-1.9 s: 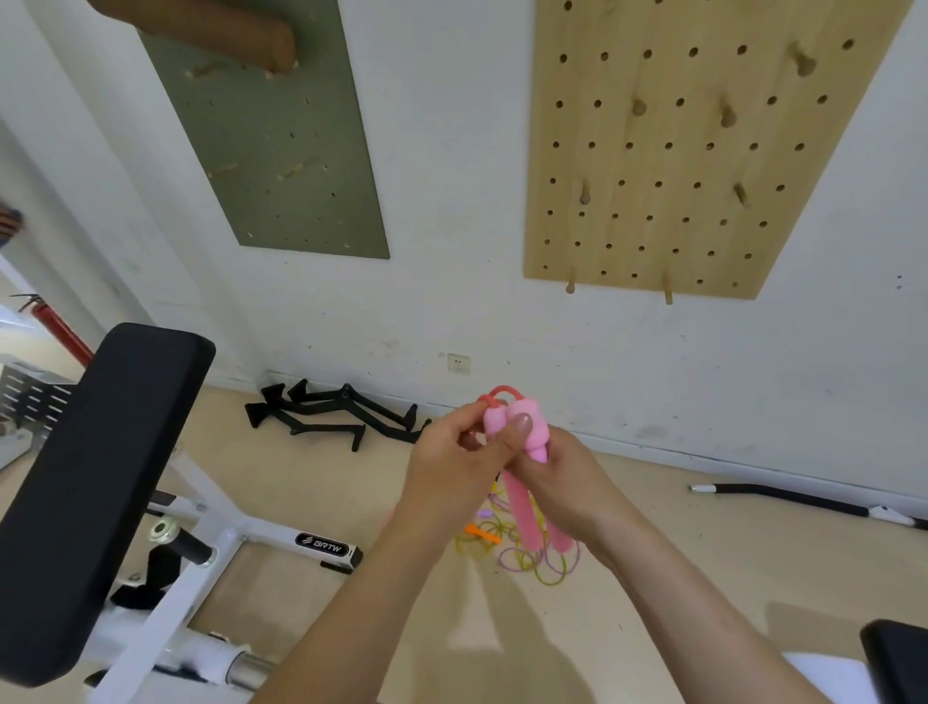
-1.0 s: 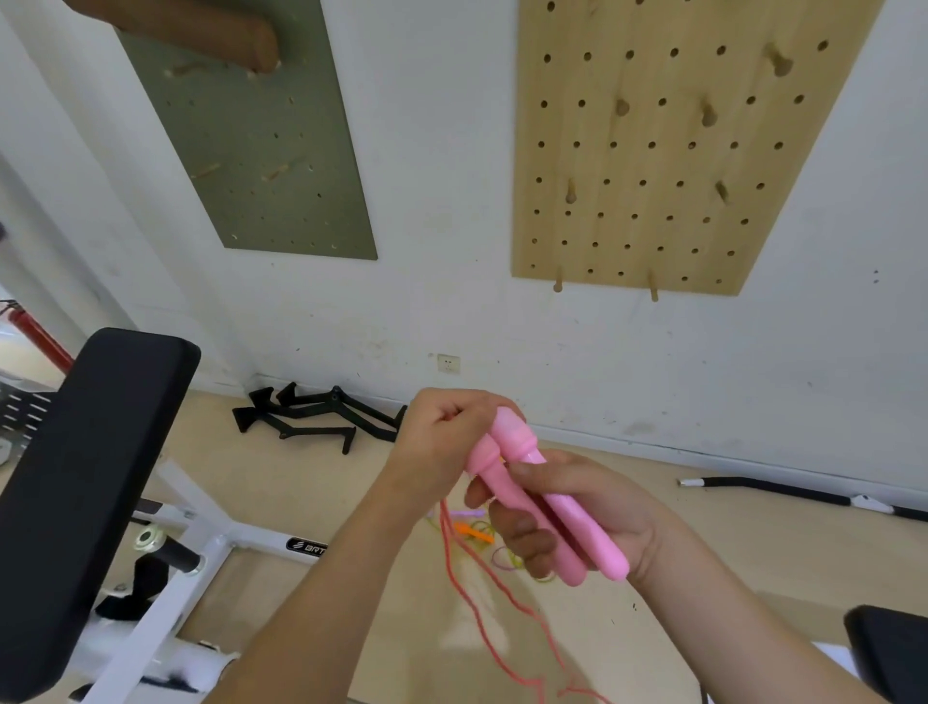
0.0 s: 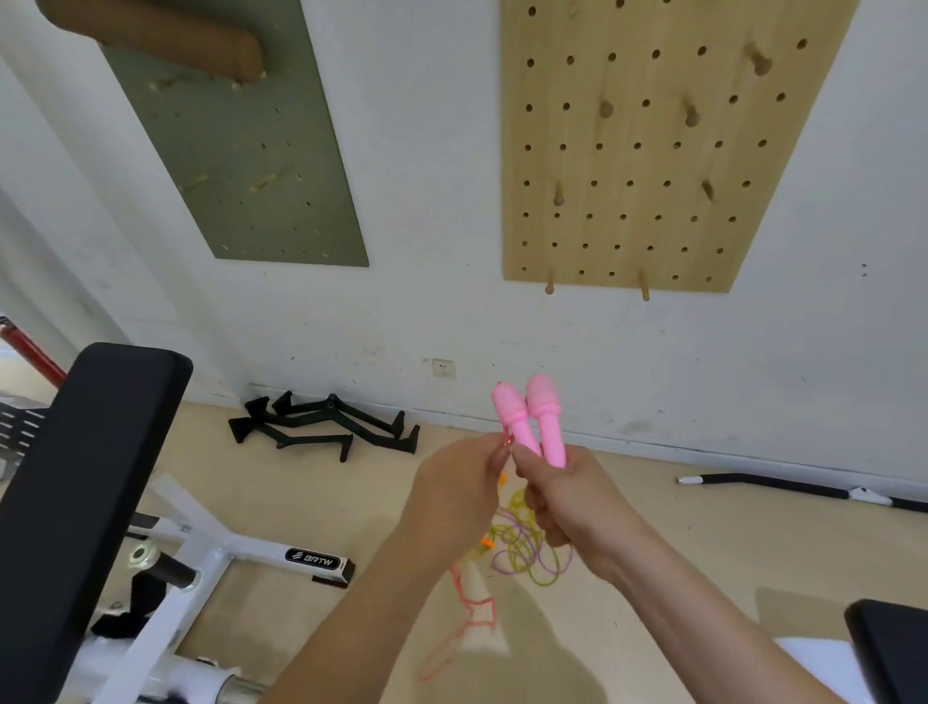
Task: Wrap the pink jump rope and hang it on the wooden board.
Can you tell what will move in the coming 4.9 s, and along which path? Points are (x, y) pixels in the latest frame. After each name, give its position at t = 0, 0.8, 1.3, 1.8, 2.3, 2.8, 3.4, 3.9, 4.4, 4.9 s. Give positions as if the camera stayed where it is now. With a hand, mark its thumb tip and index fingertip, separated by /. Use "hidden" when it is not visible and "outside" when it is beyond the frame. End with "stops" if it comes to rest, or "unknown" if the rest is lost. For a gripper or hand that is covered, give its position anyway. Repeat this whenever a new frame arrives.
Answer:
pink jump rope: (534, 435) (520, 523) (547, 423) (562, 395) (562, 479) (532, 500) (522, 458) (548, 386) (532, 419) (523, 501)
left hand: (508, 453)/(514, 467) (503, 483)/(530, 488) (524, 450)/(522, 461) (531, 469)/(521, 456) (499, 487)/(525, 495) (532, 444)/(542, 460) (517, 465)/(516, 465) (544, 482)/(550, 482) (536, 476)/(540, 442) (521, 443)/(525, 455)
right hand: (516, 448)/(525, 472) (588, 498)/(575, 504) (542, 482)/(593, 473) (563, 449)/(577, 443) (593, 499)/(604, 507) (529, 454)/(608, 480) (539, 385)/(557, 464) (601, 358)/(573, 404) (555, 359)/(575, 388) (507, 398)/(557, 438)

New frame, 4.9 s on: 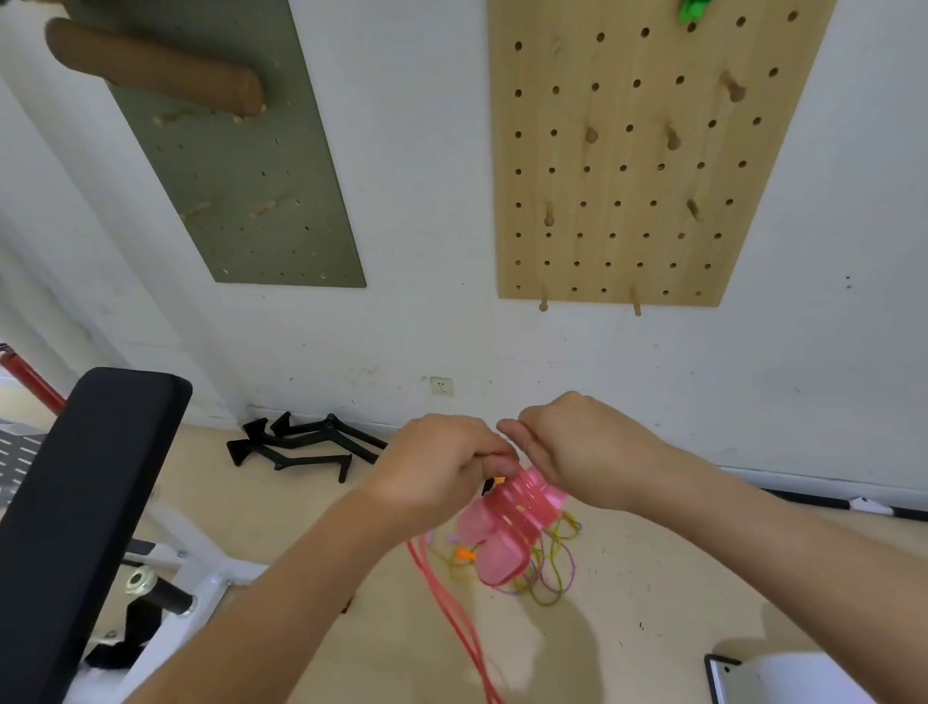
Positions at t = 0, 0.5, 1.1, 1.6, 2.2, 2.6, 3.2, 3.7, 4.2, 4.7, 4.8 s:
pink jump rope: (516, 514) (513, 438) (513, 414) (523, 452) (551, 488) (552, 424) (547, 459) (542, 518) (558, 431) (547, 461) (544, 470)
left hand: (513, 457)/(518, 468) (513, 456)/(515, 469) (519, 460)/(511, 453) (519, 576)/(525, 532) (549, 411)/(532, 457) (544, 470)/(559, 488) (517, 546)/(524, 536) (550, 448)/(555, 461) (547, 493)/(562, 483) (525, 489)/(480, 505) (520, 464)/(499, 476)
right hand: (498, 413)/(547, 451) (554, 360)/(552, 419) (574, 351)/(562, 401) (546, 386)/(567, 416) (573, 364)/(586, 432) (610, 340)/(601, 398) (555, 385)/(569, 404) (551, 401)/(569, 449) (617, 357)/(601, 408) (565, 377)/(590, 403) (551, 387)/(581, 411)

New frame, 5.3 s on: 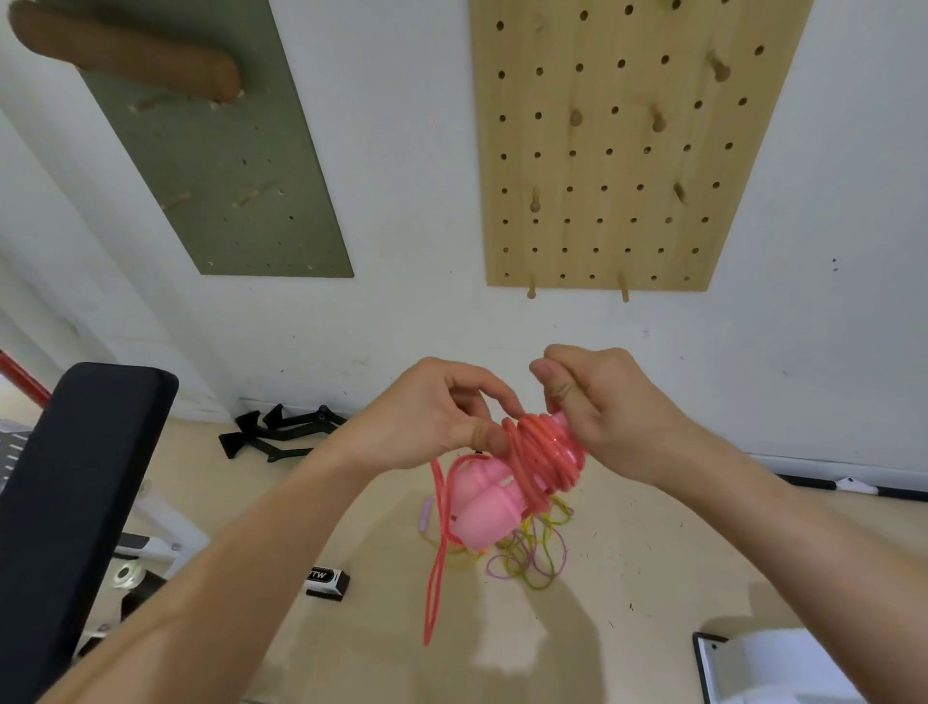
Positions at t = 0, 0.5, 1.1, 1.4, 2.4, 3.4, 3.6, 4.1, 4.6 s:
pink jump rope: (525, 472) (538, 418) (533, 435) (524, 474) (535, 424) (527, 421) (518, 429) (525, 419) (505, 425)
left hand: (508, 450)/(517, 421) (503, 420)/(521, 432) (459, 566)/(471, 536) (528, 472)/(520, 448) (538, 440)/(525, 483) (472, 443)/(493, 416) (497, 447)/(507, 426) (513, 439)/(502, 437) (496, 419)/(464, 438)
right hand: (531, 358)/(555, 405) (592, 358)/(579, 405) (577, 360)/(586, 395) (530, 383)/(558, 408) (616, 363)/(594, 405) (515, 400)/(523, 408) (504, 415)/(515, 415) (519, 408)/(533, 415) (499, 424)/(513, 427)

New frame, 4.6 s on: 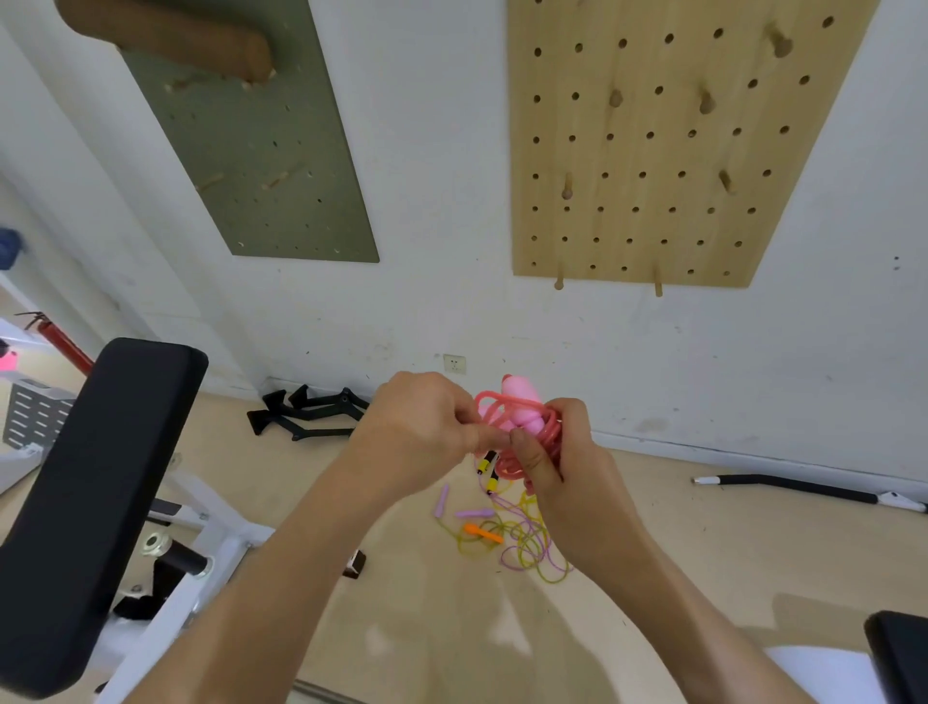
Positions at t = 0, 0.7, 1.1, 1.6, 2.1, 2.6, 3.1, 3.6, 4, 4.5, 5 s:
pink jump rope: (522, 427) (529, 450) (540, 465) (544, 453) (565, 459) (592, 429) (715, 318) (742, 184) (638, 64) (610, 9) outside
left hand: (512, 419)/(479, 437) (532, 433)/(509, 397) (527, 435)/(527, 424) (506, 413)/(530, 402) (525, 383)/(499, 372) (579, 294)/(558, 273) (700, 181)/(686, 160) (743, 71)/(766, 27) outside outside outside
right hand: (516, 425)/(530, 429) (522, 452)/(537, 449) (538, 461)/(563, 470) (541, 454)/(575, 457) (548, 438)/(552, 422) (524, 382)/(539, 370) (676, 240)/(660, 259) (721, 101)/(680, 127) (626, 9)/(614, 22) outside outside

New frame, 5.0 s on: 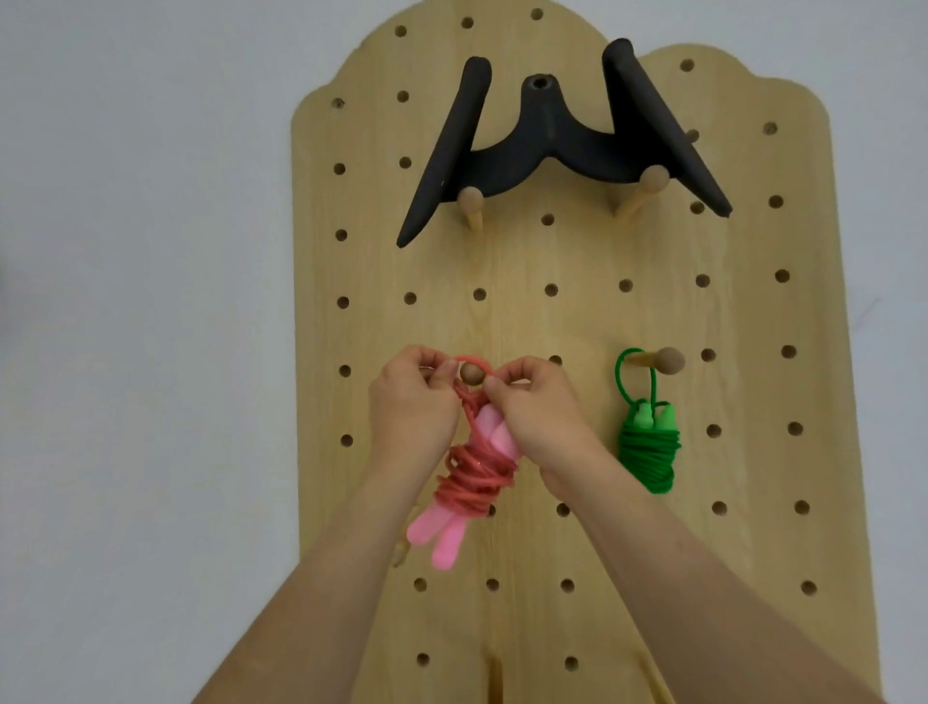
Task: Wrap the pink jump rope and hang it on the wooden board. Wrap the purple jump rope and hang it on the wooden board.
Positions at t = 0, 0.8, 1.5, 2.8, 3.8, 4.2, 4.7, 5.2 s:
pink jump rope: (474, 475) (479, 451) (402, 601) stops
left hand: (448, 358)/(454, 362) (465, 370)/(467, 362) outside unknown
right hand: (487, 377)/(483, 382) (503, 367)/(498, 383) outside unknown

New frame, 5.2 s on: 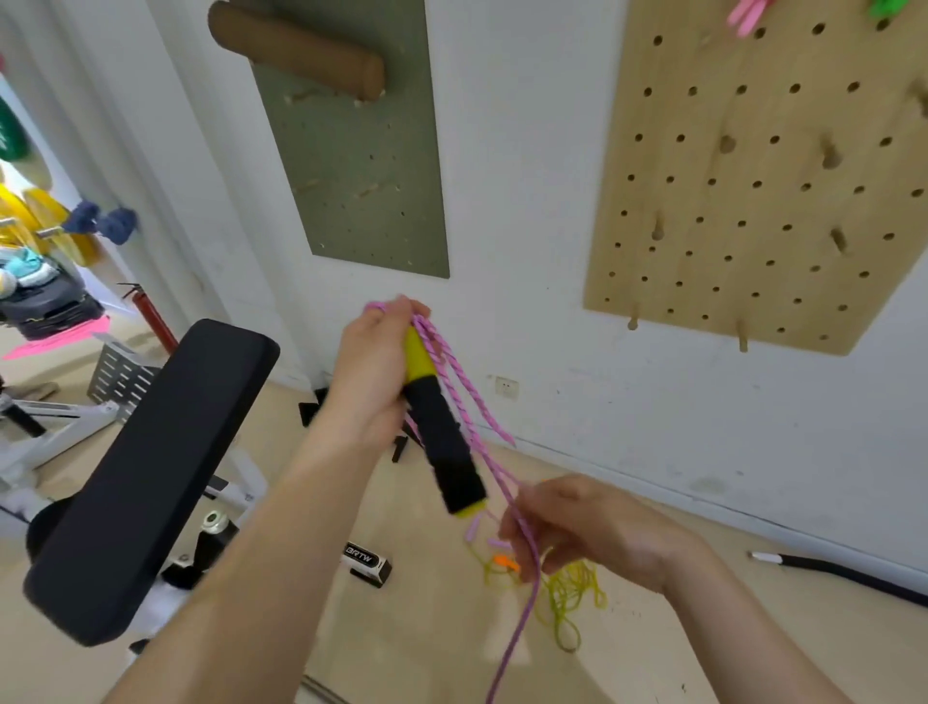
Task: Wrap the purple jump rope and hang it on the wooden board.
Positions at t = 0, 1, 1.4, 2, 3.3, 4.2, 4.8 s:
purple jump rope with black and yellow handles: (447, 428) (502, 473) (447, 422) (483, 553) (458, 506) (518, 442) (514, 476)
left hand: (411, 302)/(431, 315) (521, 366)/(544, 392) (427, 273)/(454, 285) (526, 519)/(536, 537) (457, 386)/(460, 409) (457, 388)/(476, 430) (499, 489)/(494, 485)
right hand: (511, 486)/(502, 537) (566, 272)/(542, 314) (510, 457)/(502, 482) (513, 290)/(508, 291) (455, 460)/(443, 462) (518, 475)/(487, 454) (572, 493)/(551, 461)

